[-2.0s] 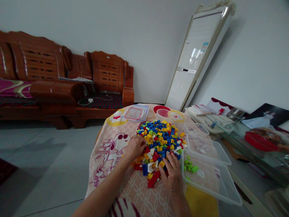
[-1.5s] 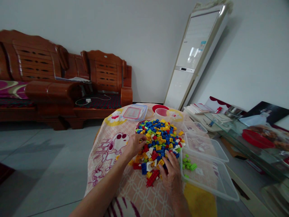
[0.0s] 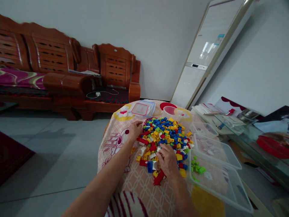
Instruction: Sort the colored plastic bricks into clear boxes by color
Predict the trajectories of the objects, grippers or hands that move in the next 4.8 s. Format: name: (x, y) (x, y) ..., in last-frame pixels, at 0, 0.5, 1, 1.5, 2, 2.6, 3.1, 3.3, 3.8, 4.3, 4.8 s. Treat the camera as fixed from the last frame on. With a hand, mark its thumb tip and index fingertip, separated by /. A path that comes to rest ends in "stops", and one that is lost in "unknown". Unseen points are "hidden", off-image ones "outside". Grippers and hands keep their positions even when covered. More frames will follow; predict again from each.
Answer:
small lime green brick: hidden hidden (157, 153) (197, 162) hidden hidden hidden hidden hidden hidden hidden
right hand: (159, 153)/(157, 155) (157, 157)/(154, 159) (152, 159)/(152, 158) (192, 158)/(191, 155) (166, 159)/(162, 152) (173, 158)/(169, 159) (173, 158)/(170, 156) (173, 158)/(170, 156) (181, 153)/(179, 153) (184, 156)/(184, 152) (158, 158)/(154, 152)

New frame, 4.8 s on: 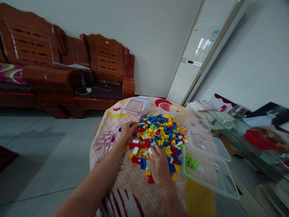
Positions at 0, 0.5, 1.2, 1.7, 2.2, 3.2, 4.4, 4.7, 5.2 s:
right hand: (153, 155)/(149, 149) (163, 150)/(159, 145) (160, 148)/(160, 148) (177, 149)/(176, 150) (174, 149)/(170, 146) (166, 146)/(165, 147) (148, 149)/(144, 148) (156, 148)/(154, 153) (150, 147)/(148, 147)

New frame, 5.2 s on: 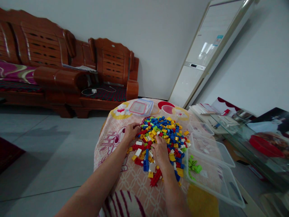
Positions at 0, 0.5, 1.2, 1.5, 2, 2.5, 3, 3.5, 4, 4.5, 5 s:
left hand: (138, 127)/(141, 126) (138, 127)/(141, 126) (138, 127)/(141, 126) (138, 127)/(141, 126) (138, 127)/(141, 126) (138, 128)/(140, 126) (138, 127)/(141, 126) (138, 127)/(141, 126) (138, 127)/(140, 126) (142, 129)/(143, 129) (147, 137)/(148, 136)
right hand: (153, 148)/(151, 149) (180, 155)/(177, 153) (152, 148)/(147, 145) (148, 144)/(147, 147) (146, 143)/(145, 142) (172, 150)/(170, 150) (175, 151)/(173, 149) (153, 145)/(152, 143) (157, 144)/(155, 143) (195, 158)/(195, 157) (176, 152)/(175, 149)

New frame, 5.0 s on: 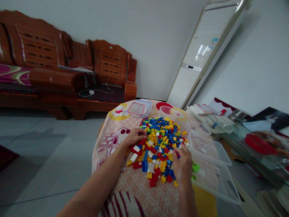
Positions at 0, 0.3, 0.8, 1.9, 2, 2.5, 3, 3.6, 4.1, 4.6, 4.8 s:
small lime green brick: (154, 127) (154, 127) (154, 127) (189, 156) hidden hidden hidden hidden hidden hidden hidden
small lime green brick: hidden hidden hidden hidden hidden hidden hidden hidden hidden (162, 140) (170, 145)
left hand: (145, 137)/(146, 137) (138, 130)/(140, 130) stops
right hand: (175, 151)/(173, 149) (154, 142)/(151, 143) (147, 139)/(147, 138) (185, 151)/(186, 148) (171, 149)/(171, 144) (146, 149)/(143, 143) (159, 144)/(159, 145) (186, 154)/(185, 155) (167, 143)/(166, 141) (162, 143)/(162, 141) (170, 146)/(170, 144)

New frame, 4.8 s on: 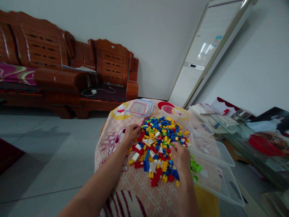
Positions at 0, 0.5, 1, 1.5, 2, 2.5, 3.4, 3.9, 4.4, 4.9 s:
small lime green brick: (172, 145) (195, 155) hidden hidden hidden hidden hidden hidden hidden hidden
small lime green brick: hidden hidden hidden hidden (162, 140) (183, 151) hidden hidden hidden hidden
right hand: (172, 146)/(172, 144) (194, 155)/(195, 153) (169, 145)/(166, 144) (162, 146)/(158, 139) (163, 144)/(164, 145) (185, 153)/(184, 153) (164, 144)/(164, 145) (188, 153)/(187, 155) (171, 147)/(169, 145) (161, 141)/(160, 139)

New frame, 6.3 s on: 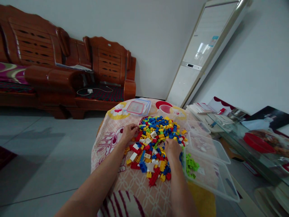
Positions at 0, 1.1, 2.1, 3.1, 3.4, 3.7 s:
right hand: (167, 142)/(165, 143) (194, 155)/(194, 153) (165, 143)/(165, 145) (162, 146)/(158, 146) (162, 143)/(159, 140) (159, 141)/(158, 140)

